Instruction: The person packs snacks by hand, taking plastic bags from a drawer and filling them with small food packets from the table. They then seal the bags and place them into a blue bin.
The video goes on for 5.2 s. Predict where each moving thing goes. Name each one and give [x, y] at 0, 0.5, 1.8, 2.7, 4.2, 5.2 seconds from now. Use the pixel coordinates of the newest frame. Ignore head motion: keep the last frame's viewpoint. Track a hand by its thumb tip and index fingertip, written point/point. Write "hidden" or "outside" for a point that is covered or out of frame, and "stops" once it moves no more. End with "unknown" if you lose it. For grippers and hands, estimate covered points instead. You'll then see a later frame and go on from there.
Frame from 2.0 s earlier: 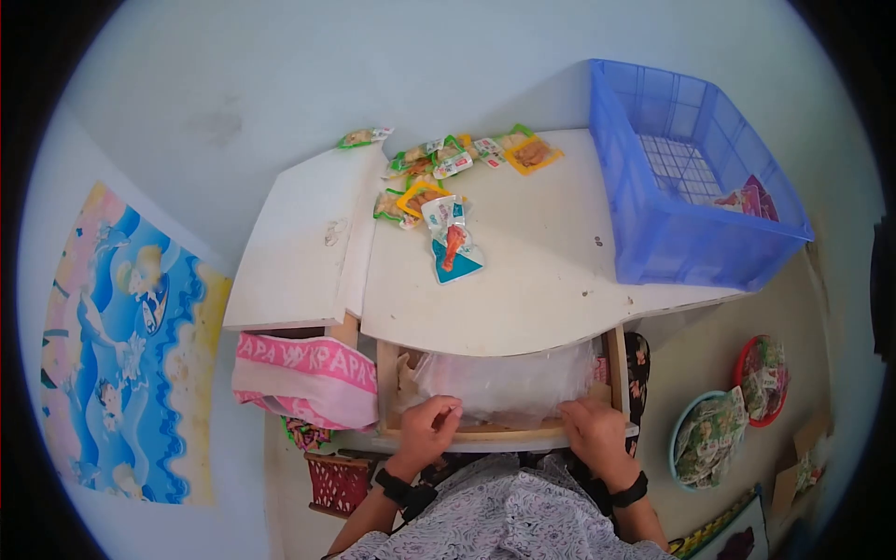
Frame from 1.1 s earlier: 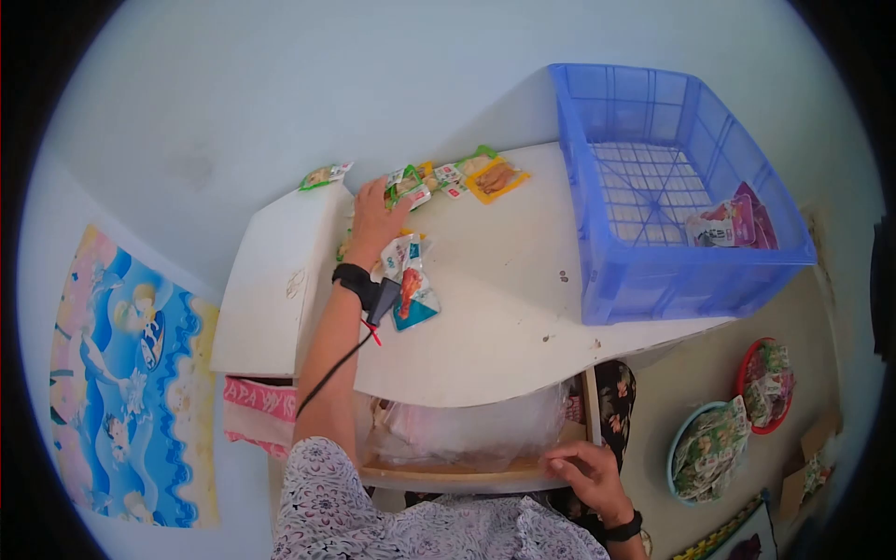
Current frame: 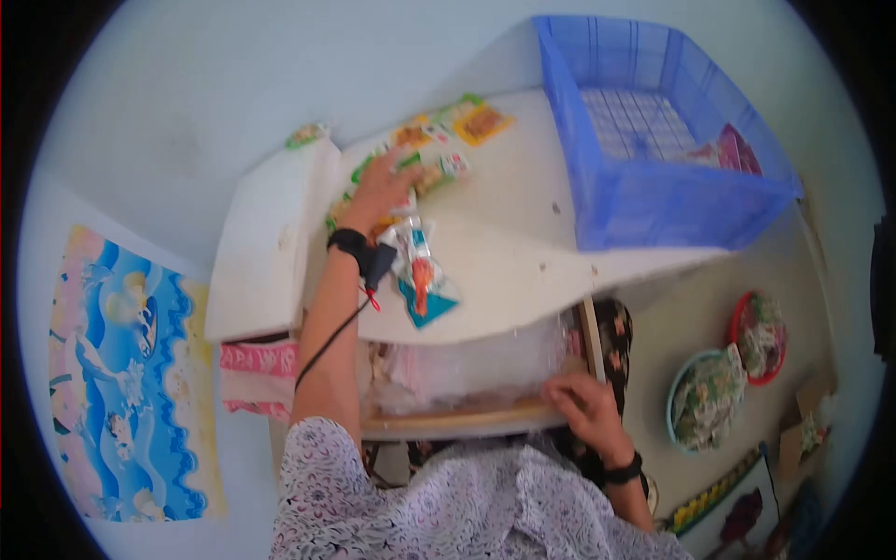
clear zip bag: [473, 371] [473, 372] [462, 405] [416, 351] [376, 364] [381, 356]
teal and white drumstick packet: [419, 274] [421, 279] [421, 279] [421, 279] [406, 258] [534, 234]
left hand: [414, 169]/[395, 149] [386, 342]/[384, 325] [360, 383]/[407, 390] [442, 412]/[446, 398] [361, 368]/[356, 366] [369, 360]/[364, 353]
right hand: [556, 396]/[550, 387] [541, 400]/[539, 392] [496, 481]/[479, 475] [482, 392]/[469, 373] [402, 311]/[400, 282] [410, 247]/[418, 205]

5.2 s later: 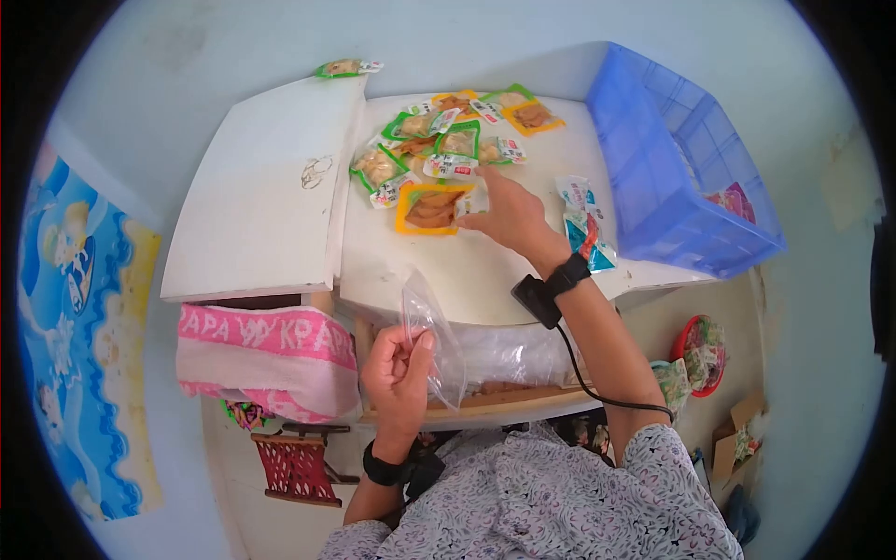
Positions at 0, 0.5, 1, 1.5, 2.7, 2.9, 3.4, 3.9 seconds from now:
clear zip bag: [431, 336] [464, 292] [505, 261] [518, 233] [564, 283] stops
yellow snack packet: [440, 209] [593, 237] [592, 290] [534, 242] [569, 285] stops
left hand: [429, 340]/[422, 331] [480, 297]/[471, 281] [522, 281]/[519, 252] [548, 246]/[548, 216] [616, 437]/[621, 429] [615, 469]/[631, 456] [612, 448]/[623, 441] [608, 442]/[609, 439]
right hand: [466, 219]/[482, 177] [596, 247]/[599, 227] [598, 320]/[604, 314] [555, 265]/[562, 259] [501, 451]/[499, 444] [502, 450]/[500, 443] [498, 456]/[493, 449] [485, 458]/[478, 450]

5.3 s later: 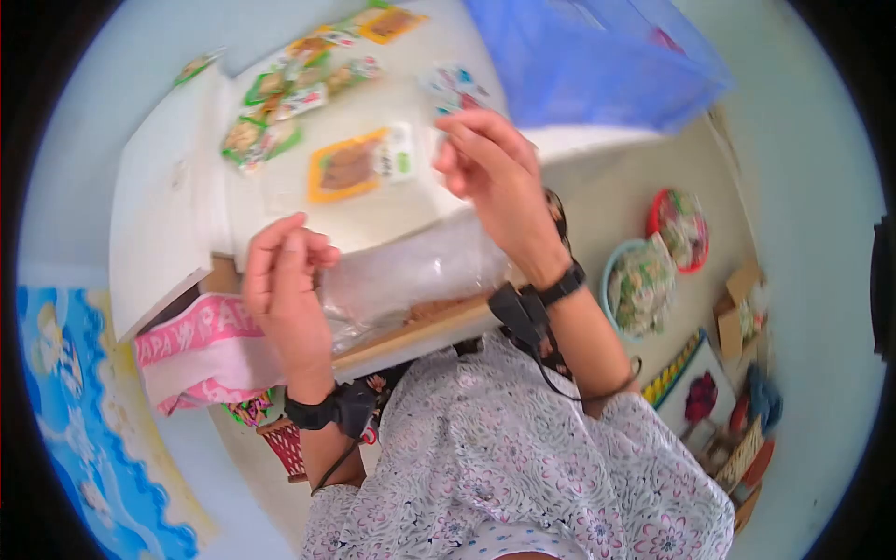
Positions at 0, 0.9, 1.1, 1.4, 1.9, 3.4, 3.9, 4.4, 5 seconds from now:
clear zip bag: [357, 165] [357, 162] [356, 160] [349, 165] [338, 168] [353, 165] [353, 165] [353, 165] [363, 148]
yellow snack packet: hidden [265, 107] [265, 107] [265, 107] [265, 107] [272, 69] [430, 273] [533, 226] [537, 195]
left hand: [288, 237]/[297, 216] [324, 216]/[311, 190] [340, 217]/[326, 195] [331, 224]/[315, 205] [325, 224]/[309, 202] [300, 225]/[281, 205] [430, 302]/[420, 275] [454, 156]/[418, 127] [438, 165]/[431, 166]
right hand: [463, 132]/[440, 126] [450, 144]/[460, 115] [429, 164]/[436, 132] [424, 120]/[419, 97] [316, 48]/[325, 33] [314, 67]/[314, 82] [470, 280]/[455, 235] [567, 231]/[558, 213] [575, 207]/[567, 186]

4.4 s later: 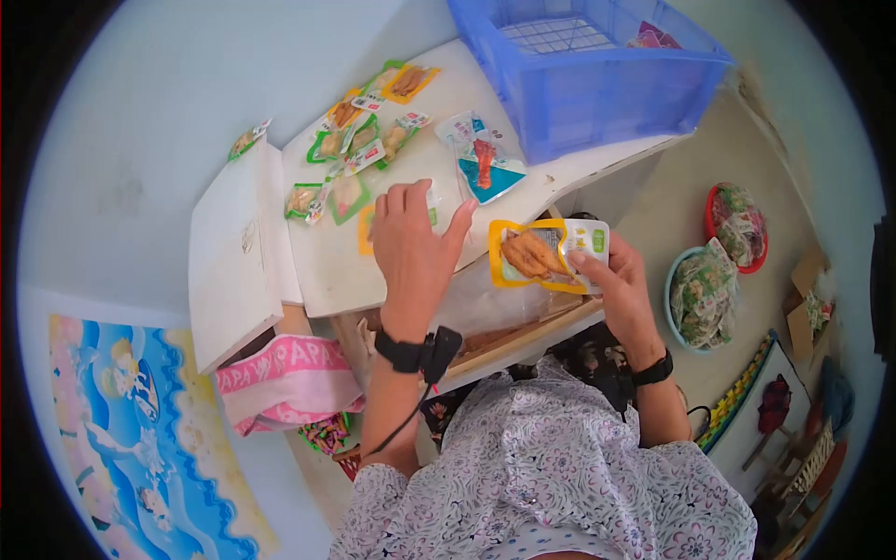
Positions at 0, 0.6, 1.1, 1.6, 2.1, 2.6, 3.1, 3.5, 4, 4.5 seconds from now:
clear zip bag: [392, 217] [395, 208] [411, 220] [416, 205] [407, 203] [408, 203] [397, 206] [402, 205] [408, 204] [414, 196]
yellow snack packet: [375, 227] [394, 221] [408, 228] [405, 224] [413, 218] [407, 221] stops
yellow snack packet: [547, 255] [546, 226] [476, 215] [424, 186] [403, 181] [392, 185] [409, 184] stops
yellow snack packet: [409, 81] [409, 81] [409, 81] [409, 81] [409, 81] [409, 81] [405, 83] [419, 83] [395, 78] [418, 249]
left hand: [464, 205]/[430, 186] [455, 215]/[450, 216] [482, 228]/[479, 222] [453, 240]/[440, 220] [429, 263]/[417, 248] [380, 256]/[375, 250] [376, 261]/[370, 254] [379, 262]/[371, 254] [384, 263]/[375, 254] [404, 266]/[386, 237]
right hand: [575, 255]/[568, 239] [577, 232]/[571, 212] [497, 214]/[491, 204] [460, 207]/[460, 184] [457, 191]/[455, 190] [439, 121]/[433, 122] [396, 82]/[408, 61] [405, 96]/[412, 54] [383, 77]/[389, 59] [422, 250]/[429, 217]

